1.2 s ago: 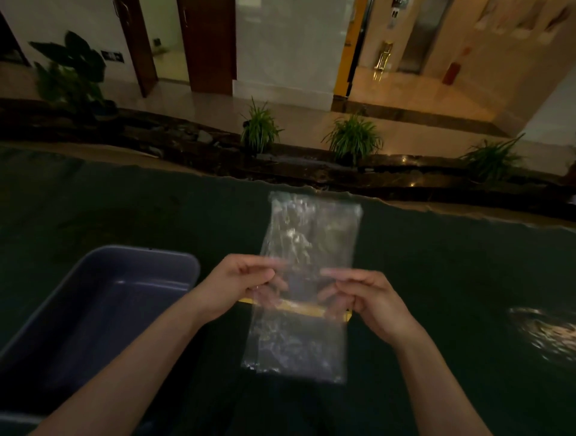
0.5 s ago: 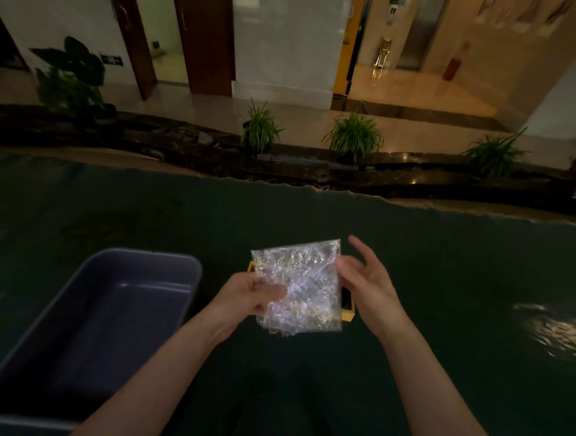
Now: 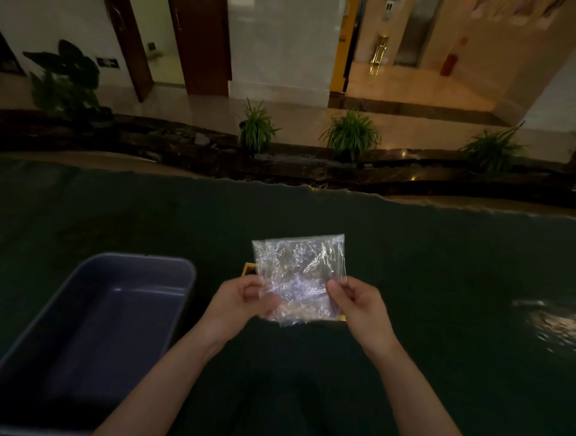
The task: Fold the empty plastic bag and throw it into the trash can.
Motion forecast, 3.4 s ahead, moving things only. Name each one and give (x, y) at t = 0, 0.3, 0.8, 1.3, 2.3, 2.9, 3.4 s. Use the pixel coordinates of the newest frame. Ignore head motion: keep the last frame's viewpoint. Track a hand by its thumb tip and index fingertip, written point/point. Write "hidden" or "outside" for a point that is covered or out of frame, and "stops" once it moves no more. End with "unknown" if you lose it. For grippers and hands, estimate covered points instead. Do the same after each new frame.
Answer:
clear plastic bag: (301, 279) (325, 283) (422, 343) outside outside outside outside
left hand: (280, 301)/(278, 291) (295, 292)/(299, 288) (392, 332)/(401, 336) outside outside outside outside
right hand: (328, 281)/(325, 296) (352, 292)/(349, 311) (456, 373)/(446, 385) outside outside outside outside

